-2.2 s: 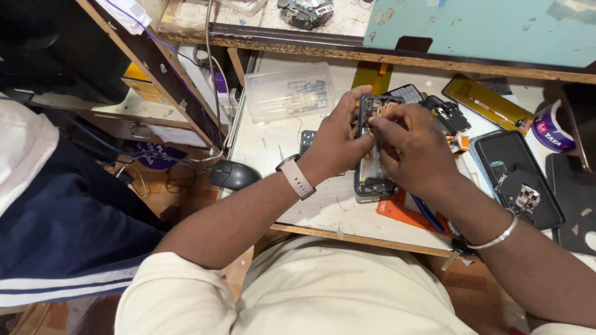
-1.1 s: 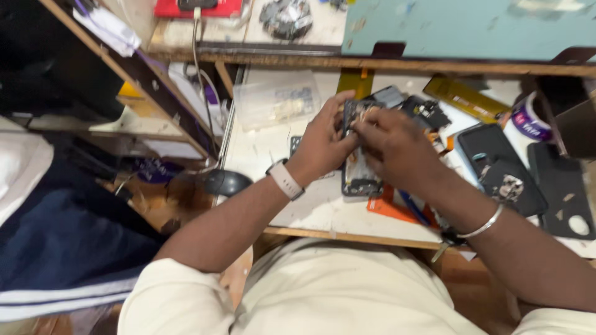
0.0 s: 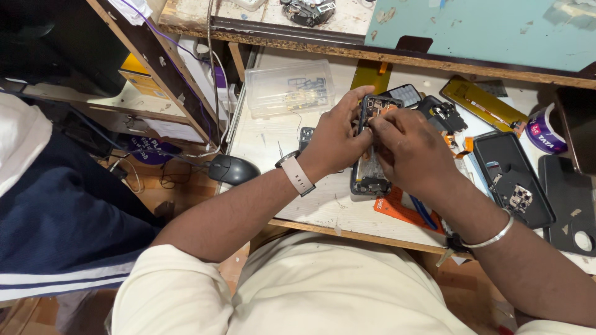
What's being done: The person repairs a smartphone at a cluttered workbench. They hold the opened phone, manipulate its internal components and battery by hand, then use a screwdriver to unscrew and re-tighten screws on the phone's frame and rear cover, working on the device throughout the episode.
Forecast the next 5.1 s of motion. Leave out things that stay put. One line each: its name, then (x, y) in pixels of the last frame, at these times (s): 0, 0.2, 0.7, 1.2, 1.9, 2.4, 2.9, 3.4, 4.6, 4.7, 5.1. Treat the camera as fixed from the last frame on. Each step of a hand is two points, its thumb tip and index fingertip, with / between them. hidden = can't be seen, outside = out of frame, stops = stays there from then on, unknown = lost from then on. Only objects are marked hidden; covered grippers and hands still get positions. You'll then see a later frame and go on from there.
opened smartphone with exposed battery: (371, 146) (371, 149) (354, 147) (349, 153) (361, 157) (362, 154) (369, 155) (371, 155) (363, 155) stops
small black motherboard cover: (448, 116) (448, 116) (448, 116) (448, 116) (447, 123) (440, 120) (407, 109) (379, 116) (372, 123) stops
left hand: (372, 129)/(372, 86) (369, 134)/(369, 92) (351, 122)/(354, 113) (372, 130)/(351, 110) (363, 113)/(362, 117) (362, 111)/(361, 117) (366, 110)/(371, 114) (376, 115)/(379, 108) (358, 105)/(364, 124) (357, 103)/(366, 122) (359, 101)/(368, 121)
right hand: (378, 148)/(374, 124) (375, 153)/(371, 127) (371, 146)/(372, 134) (370, 152)/(362, 119) (442, 135)/(457, 118) (432, 135)/(462, 112) (429, 109)/(425, 102) (387, 108)/(390, 103) (392, 114)/(392, 114) stops

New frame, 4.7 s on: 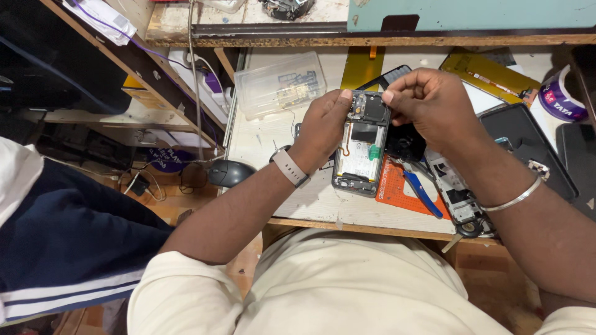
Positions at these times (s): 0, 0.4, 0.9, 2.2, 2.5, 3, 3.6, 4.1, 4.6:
opened smartphone with exposed battery: (361, 143) (360, 141) (360, 142) (347, 136) (349, 127) (353, 115) (356, 100) (370, 65) (370, 61)
small black motherboard cover: (369, 108) (367, 106) (369, 107) (361, 102) (362, 91) (362, 76) (360, 60) (371, 23) (370, 19)
left hand: (348, 91)/(360, 109) (349, 88)/(362, 108) (353, 89)/(366, 106) (346, 84)/(351, 97) (348, 84)/(353, 96) (338, 77)/(343, 89) (338, 75)/(346, 92) (353, 104)/(348, 109) (354, 114)/(350, 115)
right hand: (385, 95)/(387, 95) (384, 95)/(385, 95) (385, 101)/(382, 101) (381, 101)/(377, 108) (386, 92)/(380, 100) (383, 91)/(378, 98) (381, 96)/(374, 108) (385, 105)/(382, 113) (382, 113)/(377, 113)

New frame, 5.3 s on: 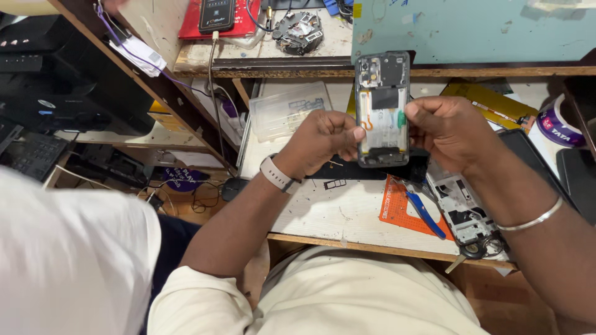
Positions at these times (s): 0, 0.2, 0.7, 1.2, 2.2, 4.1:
opened smartphone with exposed battery: (383, 110) (382, 112) (381, 142) (374, 181) (378, 131) (313, 98)
small black motherboard cover: (382, 71) (381, 74) (382, 106) (382, 146) (381, 94) (302, 61)
left hand: (361, 133)/(360, 141) (358, 121)/(362, 132) (355, 121)/(364, 133) (365, 131)/(371, 149) (349, 114)/(359, 131) (300, 88)/(306, 85)
right hand: (411, 108)/(396, 119) (408, 109)/(395, 117) (407, 110)/(399, 116) (384, 124)/(382, 133) (401, 115)/(394, 125) (558, 122)/(550, 98)

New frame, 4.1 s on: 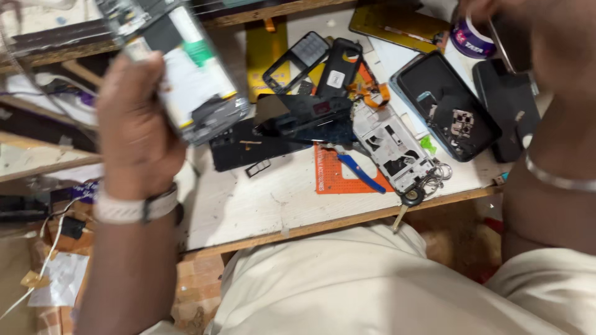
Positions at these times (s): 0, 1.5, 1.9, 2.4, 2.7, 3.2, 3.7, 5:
opened smartphone with exposed battery: (182, 65) (220, 188) (235, 181) (281, 114) (258, 101) (236, 108) (221, 108) (192, 90)
small black motherboard cover: (140, 11) (202, 150) (215, 141) (271, 70) (246, 57) (222, 65) (201, 62) (162, 58)
black display panel with orange flex cable: (305, 117) (352, 59) (334, 83) stops
left hand: (154, 56)/(164, 48) (208, 190)/(203, 167) (223, 186)/(218, 161) (290, 132)/(261, 95) (269, 113)/(248, 73) (245, 122)/(228, 87) (227, 113)/(213, 87) (190, 80)/(176, 70)
right hand: (480, 37)/(465, 6) (364, 91)/(369, 30) (301, 159)/(294, 121) (303, 112)/(307, 120) (326, 46)/(328, 46) (331, 59)/(339, 51) (376, 44)/(391, 44) (299, 152)/(288, 142)

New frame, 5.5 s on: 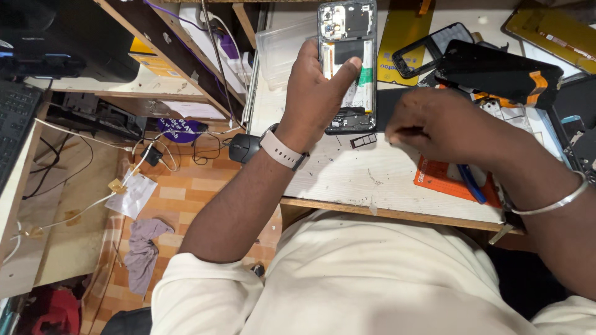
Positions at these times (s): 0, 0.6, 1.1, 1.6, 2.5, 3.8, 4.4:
opened smartphone with exposed battery: (348, 67) (350, 69) (376, 101) (378, 103) (379, 106) (357, 124) (346, 120)
small black motherboard cover: (347, 20) (350, 25) (391, 59) (394, 61) (399, 67) (376, 84) (363, 82)
left hand: (358, 61)/(344, 46) (361, 64)/(344, 49) (387, 100)/(371, 78) (386, 106)/(368, 80) (385, 111)/(371, 79) (387, 109)/(372, 90) (376, 99)/(367, 88)
right hand: (397, 143)/(394, 134) (381, 128)/(384, 120) (425, 83)/(434, 77) (414, 92)/(418, 84) (414, 93)/(419, 78) (395, 100)/(389, 74) outside

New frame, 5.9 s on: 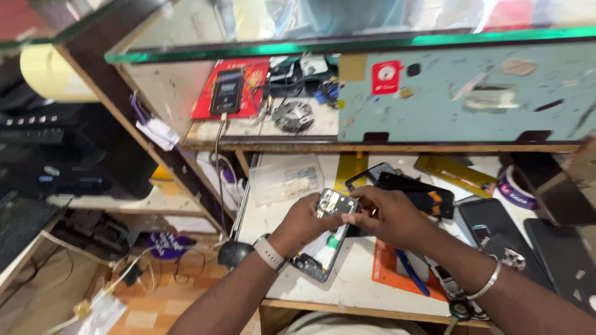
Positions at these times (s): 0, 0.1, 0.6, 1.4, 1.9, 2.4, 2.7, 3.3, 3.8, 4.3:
opened smartphone with exposed battery: (325, 235) (325, 235) (328, 239) (331, 236) (340, 230) (358, 223) (363, 224) (365, 215) (329, 238) (322, 239)
small black motherboard cover: (337, 205) (337, 205) (339, 208) (343, 206) (348, 200) (359, 190) (361, 190) (366, 180) (340, 206) (332, 208)
left hand: (347, 219)/(338, 209) (347, 220)/(338, 211) (349, 227)/(335, 214) (345, 221)/(336, 212) (348, 216)/(340, 203) (336, 184)/(346, 199) (338, 179)/(344, 199) (335, 186)/(349, 214) (345, 221)/(342, 205) (338, 218)/(336, 207)
right hand: (348, 221)/(352, 194) (351, 221)/(352, 198) (359, 224)/(357, 199) (353, 222)/(349, 201) (360, 217)/(359, 197) (367, 198)/(374, 214) (369, 201)/(373, 210) (375, 200)/(368, 192) (356, 220)/(351, 205) (384, 166)/(389, 158)

